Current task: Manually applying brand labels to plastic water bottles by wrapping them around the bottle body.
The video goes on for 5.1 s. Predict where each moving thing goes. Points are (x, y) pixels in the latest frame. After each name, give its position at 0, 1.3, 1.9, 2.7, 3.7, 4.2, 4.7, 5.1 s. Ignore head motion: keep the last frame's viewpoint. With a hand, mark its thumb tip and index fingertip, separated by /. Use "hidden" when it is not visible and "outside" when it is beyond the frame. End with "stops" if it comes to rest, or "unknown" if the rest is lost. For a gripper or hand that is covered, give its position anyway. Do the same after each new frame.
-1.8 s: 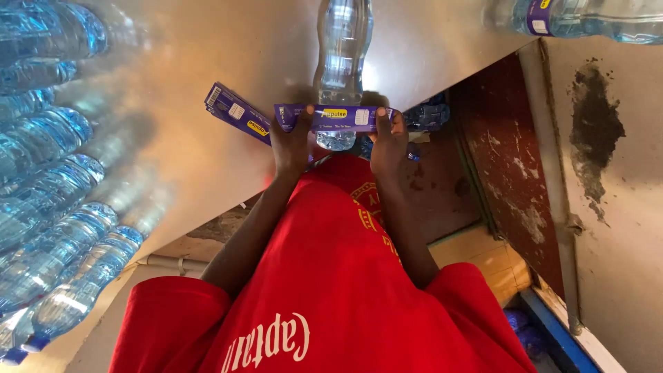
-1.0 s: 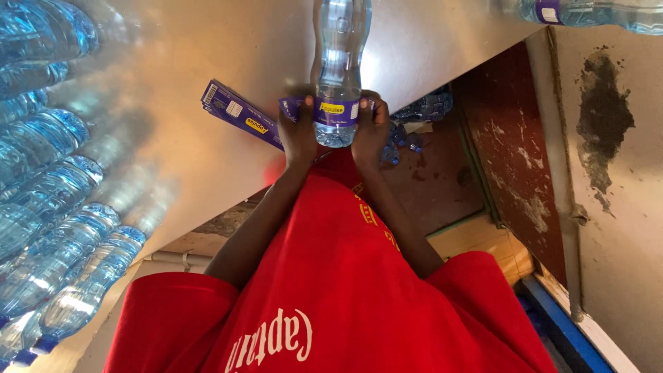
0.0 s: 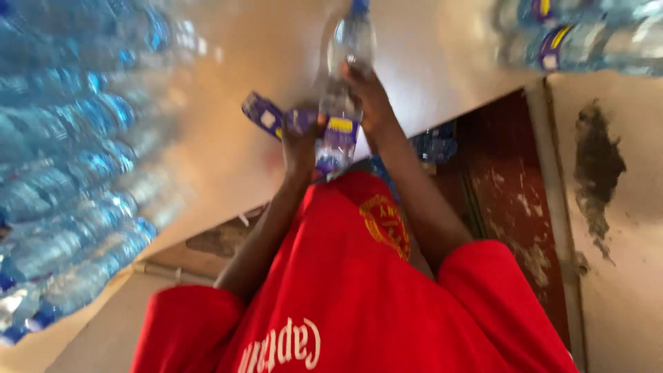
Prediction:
clear water bottle with blue cap: (346, 88) (502, 118) (570, 74) (566, 71) stops
purple brand label: (338, 132) (431, 130) (509, 70) stops
purple brand label: hidden hidden hidden (304, 121) (232, 194) (158, 193) (188, 232) (220, 224)
stack of purple labels: (271, 120) (271, 120) (287, 135) (297, 127) (291, 128) stops
left hand: (323, 118)/(292, 109) (427, 151)/(438, 88) (312, 142)/(303, 114) (295, 141)/(282, 128) (224, 186)/(230, 181) (64, 246)/(74, 237) (164, 226)/(167, 209) (212, 220)/(213, 193)
right hand: (342, 68)/(340, 62) (455, 113)/(517, 111) (537, 63)/(598, 90) (313, 128)/(312, 122) (241, 199)/(242, 194) (276, 183)/(279, 178) (187, 222)/(184, 208) (221, 212)/(218, 206)

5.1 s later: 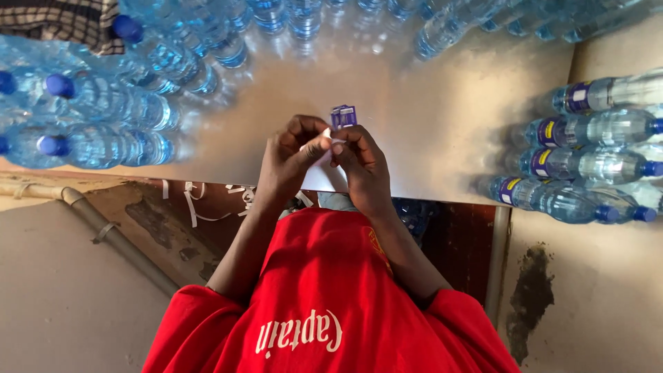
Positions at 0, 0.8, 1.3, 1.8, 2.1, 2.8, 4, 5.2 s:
clear water bottle with blue cap: hidden hidden hidden (406, 120) (414, 113) (414, 113) (381, 122) (410, 119)
purple brand label: (324, 155) (573, 178) (494, 115) (446, 105) (397, 133) (389, 140) (360, 153) (374, 152)
left hand: (336, 144)/(331, 132) (297, 183)/(297, 170) unknown
right hand: (336, 145)/(330, 142) (590, 203)/(584, 202) (497, 168)/(498, 168) (465, 150)/(471, 142) (426, 156)/(420, 155) (412, 156)/(413, 157) (397, 143)/(382, 139) (398, 125)/(386, 117)

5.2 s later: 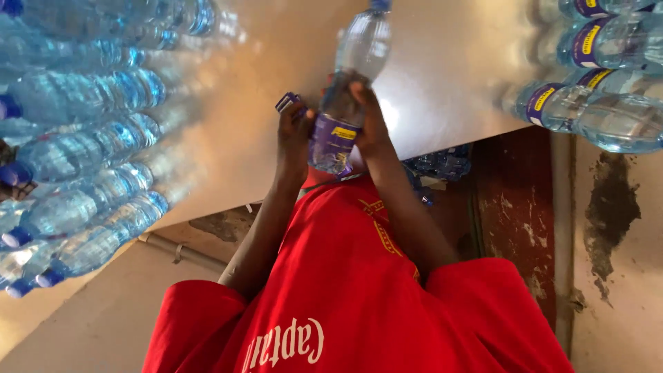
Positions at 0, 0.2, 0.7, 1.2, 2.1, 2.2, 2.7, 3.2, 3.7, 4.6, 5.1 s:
clear water bottle with blue cap: (350, 91) (379, 85) (474, 93) (604, 70) (599, 52) stops
purple brand label: (336, 135) (353, 139) (396, 139) (451, 107) (538, 57) stops
purple brand label: hidden hidden hidden hidden hidden hidden (316, 141) (293, 186) (275, 164) (215, 228) (548, 64)
stack of purple labels: (291, 107) (291, 107) (291, 107) (291, 107) (310, 138) (312, 139) (305, 141) stops
left hand: (315, 110)/(307, 102) (338, 123)/(327, 98) (411, 173)/(414, 101) (537, 96)/(564, 41) (202, 152)/(201, 147) (229, 146)/(226, 138) (277, 128)/(289, 108) (289, 176)/(288, 164) (202, 162)/(208, 164) (202, 223)/(201, 203) (229, 154)/(209, 133)
right hand: (353, 88)/(339, 79) (377, 97)/(366, 75) (428, 133)/(440, 84) (468, 134)/(467, 132) (325, 133)/(330, 133) (328, 133)/(331, 133) (335, 153)/(323, 151) (312, 159)/(311, 156) (278, 163)/(287, 138) (205, 221)/(210, 208) (608, 116)/(600, 94)

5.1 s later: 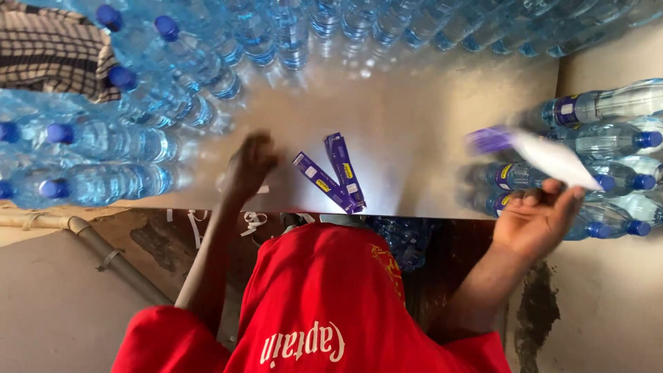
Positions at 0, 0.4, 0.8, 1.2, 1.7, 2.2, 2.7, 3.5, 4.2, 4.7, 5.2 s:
clear water bottle with blue cap: (200, 60) (287, 22) (396, 126) (394, 123) (394, 123) (394, 123) (387, 124) (365, 127) (403, 134) (478, 130) (521, 147)
purple brand label: (539, 155) (477, 145) (444, 114) (397, 134) (372, 162) (374, 158) (371, 158) (352, 157) (379, 167) (421, 172) (472, 156)
left hand: (279, 154)/(265, 133) (314, 41)/(266, 36) (417, 132)/(390, 122) (408, 139)/(379, 134) (357, 162)/(347, 152) (357, 159)/(350, 149) (350, 155)/(349, 152) (328, 154)/(340, 161) (360, 148)/(360, 136) (429, 198)/(431, 150) (484, 158)/(506, 128)
right hand: (572, 189)/(564, 181) (504, 195)/(494, 185) (475, 153)/(485, 142) (424, 160)/(427, 153) (406, 170)/(400, 174) (405, 164)/(399, 170) (392, 156)/(387, 159) (372, 139)/(361, 139) (411, 139)/(389, 127) (444, 163)/(447, 134) (459, 187)/(478, 186)

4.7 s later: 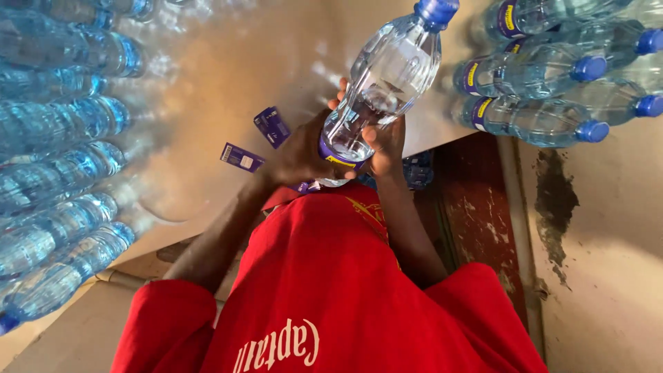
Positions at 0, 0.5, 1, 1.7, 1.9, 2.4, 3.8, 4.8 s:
clear water bottle with blue cap: (381, 88) (480, 41) (517, 23) stops
purple brand label: (342, 155) (409, 91) (466, 37) stops
purple brand label: hidden hidden hidden (298, 149) (283, 168) (260, 206) (144, 232) (422, 77)
left hand: (362, 181)/(354, 111) (443, 66)/(460, 14) (419, 38)/outside (237, 135)/(241, 122) (265, 150)/(274, 139) (252, 195)/(252, 186) (108, 231)/(99, 228) (235, 114)/(210, 91)
right hand: (363, 136)/(364, 84) (416, 124)/(439, 114) (293, 152)/(302, 137) (303, 159)/(297, 162) (295, 172)/(289, 174) (281, 177)/(285, 170) (166, 229)/(157, 203) (490, 117)/(498, 94)

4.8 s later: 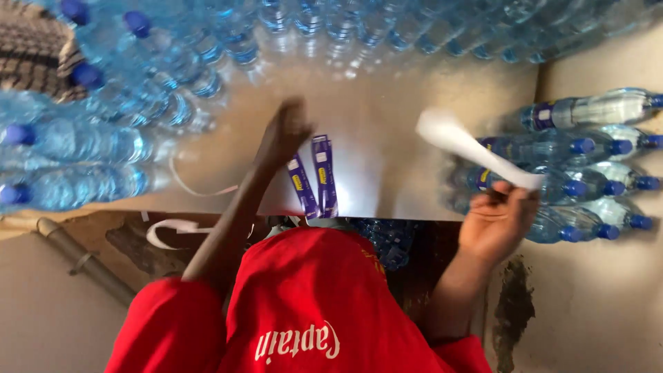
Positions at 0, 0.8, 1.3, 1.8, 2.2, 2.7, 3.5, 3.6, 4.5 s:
clear water bottle with blue cap: hidden (370, 126) (394, 159) (394, 159) (394, 159) (394, 162) (383, 163) (380, 163) (423, 155)
purple brand label: (474, 151) (449, 132) (380, 158) (374, 189) (379, 184) (379, 187) (370, 185) (367, 188) (379, 190)
left hand: (311, 125)/(299, 102) (388, 132)/(365, 120) (387, 159)/(372, 149) (371, 177)/(362, 168) (374, 171)/(363, 165) (371, 172)/(363, 174) (360, 171)/(361, 177) (359, 171)/(359, 176) (387, 207)/(374, 164)
right hand: (518, 192)/(524, 181) (472, 175)/(480, 169) (414, 180)/(414, 176) (410, 204)/(402, 206) (412, 200)/(404, 204) (402, 192)/(398, 195) (395, 184)/(377, 182) (389, 187)/(374, 182) (397, 163)/(413, 152)

